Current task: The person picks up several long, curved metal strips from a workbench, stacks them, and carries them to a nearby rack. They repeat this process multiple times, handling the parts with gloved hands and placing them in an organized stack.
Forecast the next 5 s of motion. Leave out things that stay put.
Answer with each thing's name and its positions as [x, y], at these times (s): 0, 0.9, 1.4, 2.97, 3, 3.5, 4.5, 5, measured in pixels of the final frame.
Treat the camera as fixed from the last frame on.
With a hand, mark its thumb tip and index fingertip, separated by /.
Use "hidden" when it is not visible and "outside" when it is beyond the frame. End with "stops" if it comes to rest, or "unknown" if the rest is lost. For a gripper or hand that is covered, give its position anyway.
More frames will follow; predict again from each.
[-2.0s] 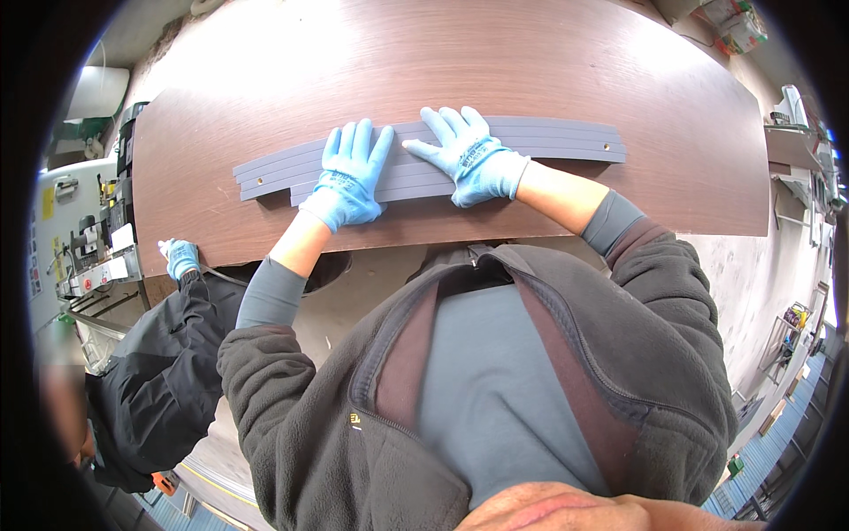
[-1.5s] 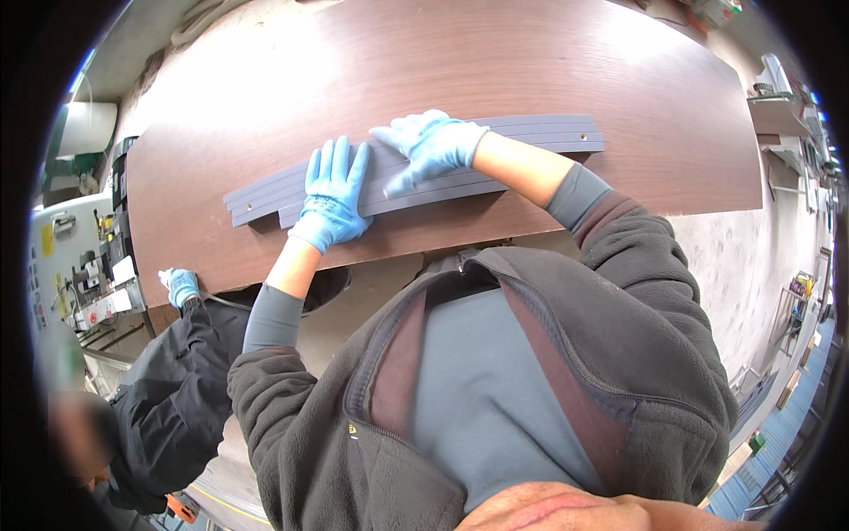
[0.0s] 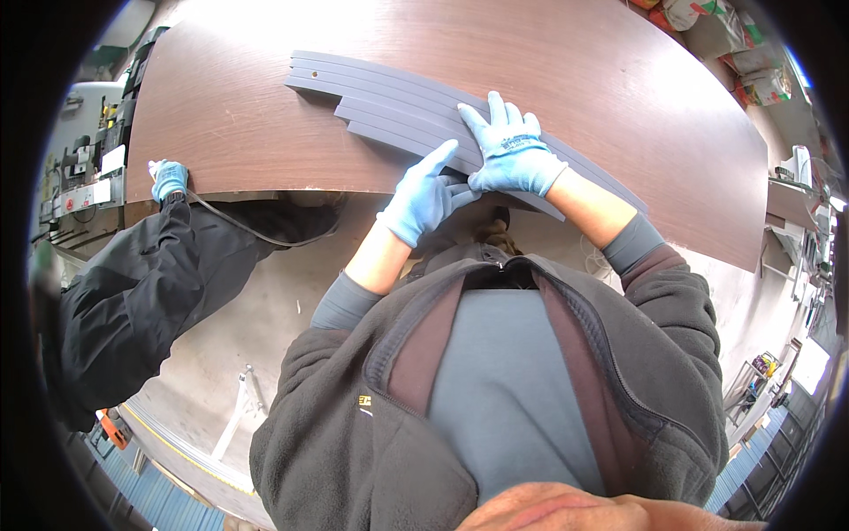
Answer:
stack of long gray strips: [467, 133] [486, 108] [487, 119] [640, 324] [642, 318] [608, 270] [634, 112] [654, 67]
left hand: [447, 142]/[465, 154] [477, 130]/[479, 138] [457, 112]/[466, 123] [636, 287]/[630, 298] [638, 284]/[631, 296] [613, 247]/[603, 268] [636, 104]/[628, 116] [657, 65]/[650, 72]
right hand: [477, 183]/[465, 104] [495, 145]/[495, 73] [510, 123]/[511, 97] [634, 339]/[663, 331] [633, 333]/[662, 325] [600, 278]/[627, 279] [625, 103]/[645, 118] [643, 58]/[662, 75]

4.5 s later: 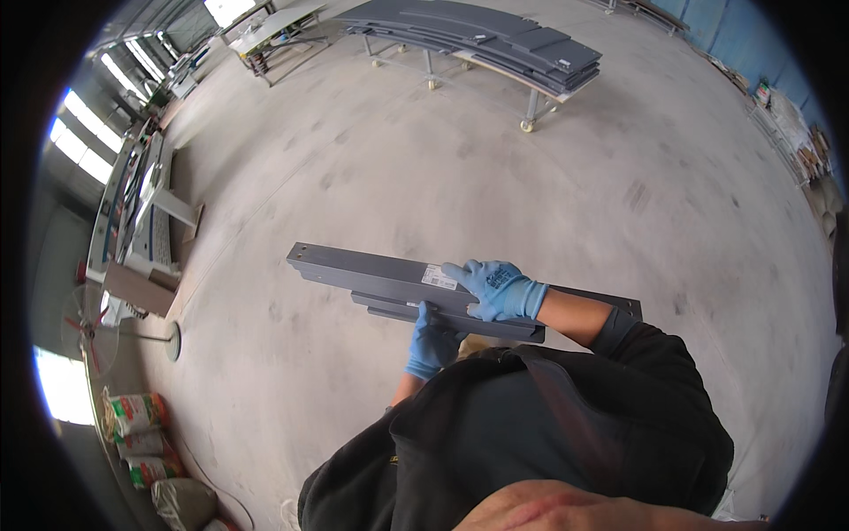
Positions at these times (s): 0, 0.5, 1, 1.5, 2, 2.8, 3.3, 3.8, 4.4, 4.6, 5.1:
stack of long gray strips: [454, 291] [352, 330] [391, 407] [430, 395] [447, 409] [497, 433] [536, 337] [558, 298] [568, 287] [574, 291] [585, 302]
left hand: [424, 305]/[450, 297] [310, 344]/[339, 341] [357, 432]/[386, 425] [397, 432]/[425, 429] [420, 447]/[441, 434] [477, 468]/[483, 465] [533, 360]/[535, 364] [559, 306]/[555, 317] [577, 288]/[566, 301] [581, 296]/[557, 313] [571, 307]/[561, 317]
right hand: [473, 311]/[448, 267] [346, 371]/[339, 315] [399, 459]/[390, 403] [436, 471]/[447, 413] [451, 477]/[471, 421] [504, 495]/[531, 443] [561, 380]/[582, 333] [584, 314]/[606, 289] [591, 281]/[616, 270] [596, 284]/[630, 262] [584, 345]/[632, 295]

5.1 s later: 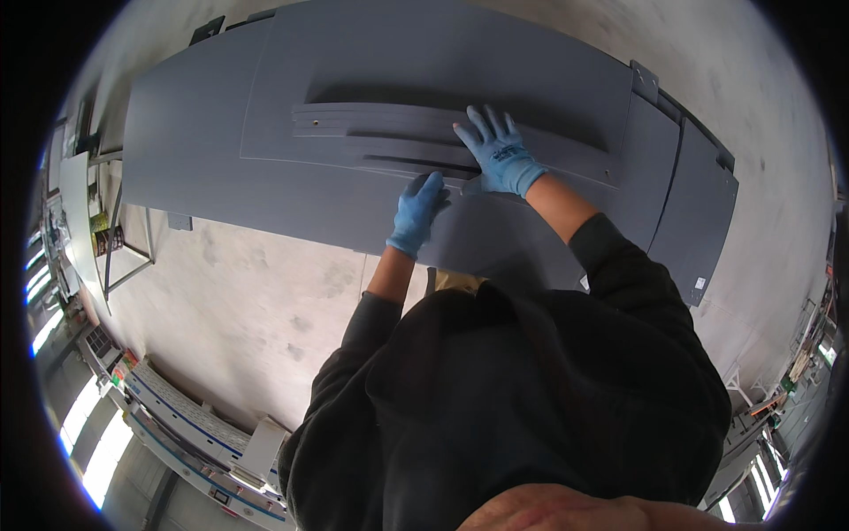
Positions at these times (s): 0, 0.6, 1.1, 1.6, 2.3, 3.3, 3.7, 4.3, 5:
stack of long gray strips: [451, 141] [436, 134] [426, 106] [426, 106] [426, 106] hidden hidden hidden hidden
left hand: [434, 175]/[440, 176] [407, 160]/[410, 162] [390, 184]/[393, 181] [388, 231]/[384, 227] [562, 307]/[550, 294] [740, 413]/[738, 407] [733, 417]/[733, 407] [733, 438]/[734, 429] [732, 463]/[733, 458]
right hand: [467, 177]/[461, 119] [447, 170]/[440, 117] [470, 205]/[475, 179] [456, 341]/[462, 344] [511, 413]/[504, 413] [670, 446]/[662, 444] [685, 466]/[679, 463] [688, 480]/[682, 477] [677, 490]/[672, 487]

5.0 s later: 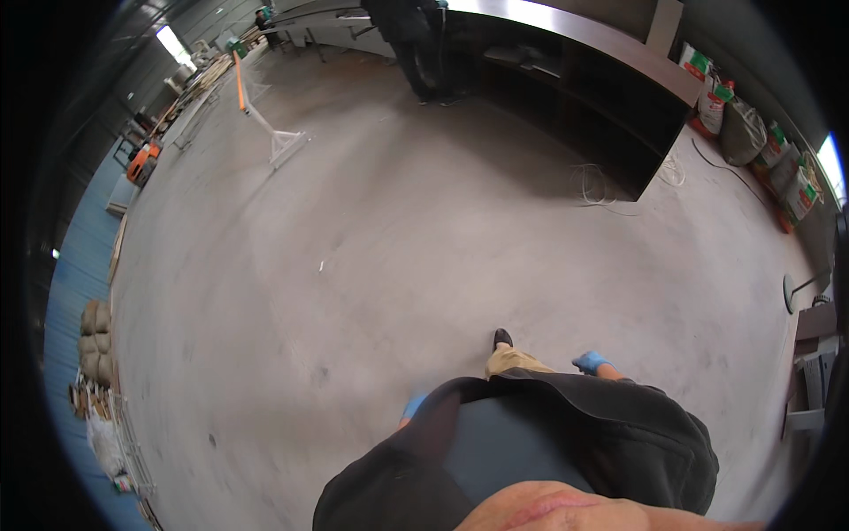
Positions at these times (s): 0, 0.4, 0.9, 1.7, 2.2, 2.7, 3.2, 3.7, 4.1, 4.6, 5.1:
left hand: [433, 389]/[432, 398] [415, 319]/[419, 328] [359, 281]/[361, 290] [351, 208]/[353, 215] [347, 182]/[348, 190] [354, 148]/[355, 158] [412, 123]/[405, 129] [439, 87]/[434, 93] [466, 52]/[461, 59] outside outside
right hand: [571, 363]/[579, 369] [544, 269]/[550, 269] [502, 225]/[512, 231] [471, 147]/[481, 154] [426, 126]/[436, 133] [443, 127]/[454, 135] [505, 85]/[510, 94] [529, 72]/[532, 79] [551, 31]/[555, 37] outside outside

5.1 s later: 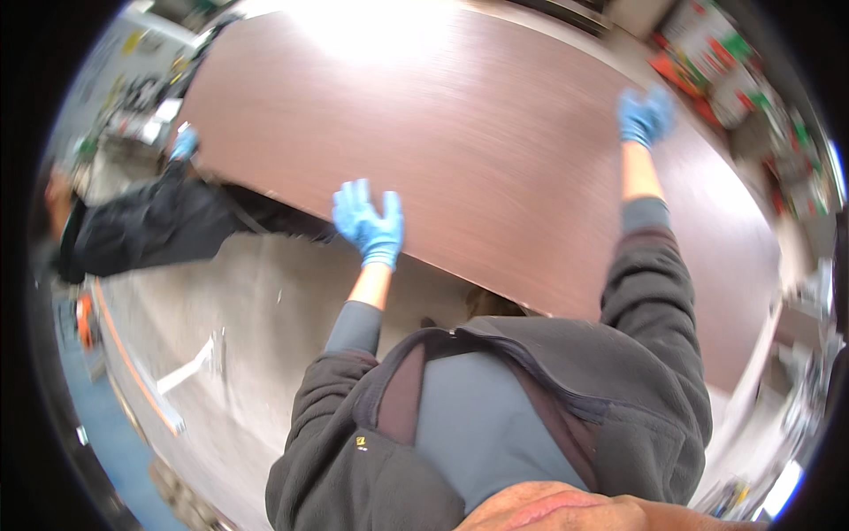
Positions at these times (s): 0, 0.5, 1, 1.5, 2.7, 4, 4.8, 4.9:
left hand: [391, 195]/[363, 182] [393, 201]/[362, 186] [400, 201]/[370, 187] [373, 184]/[349, 173] [375, 180]/[342, 170] stops
right hand: [632, 89]/[651, 91] [538, 103]/[558, 84] [547, 105]/[565, 90] [553, 107]/[569, 93] stops

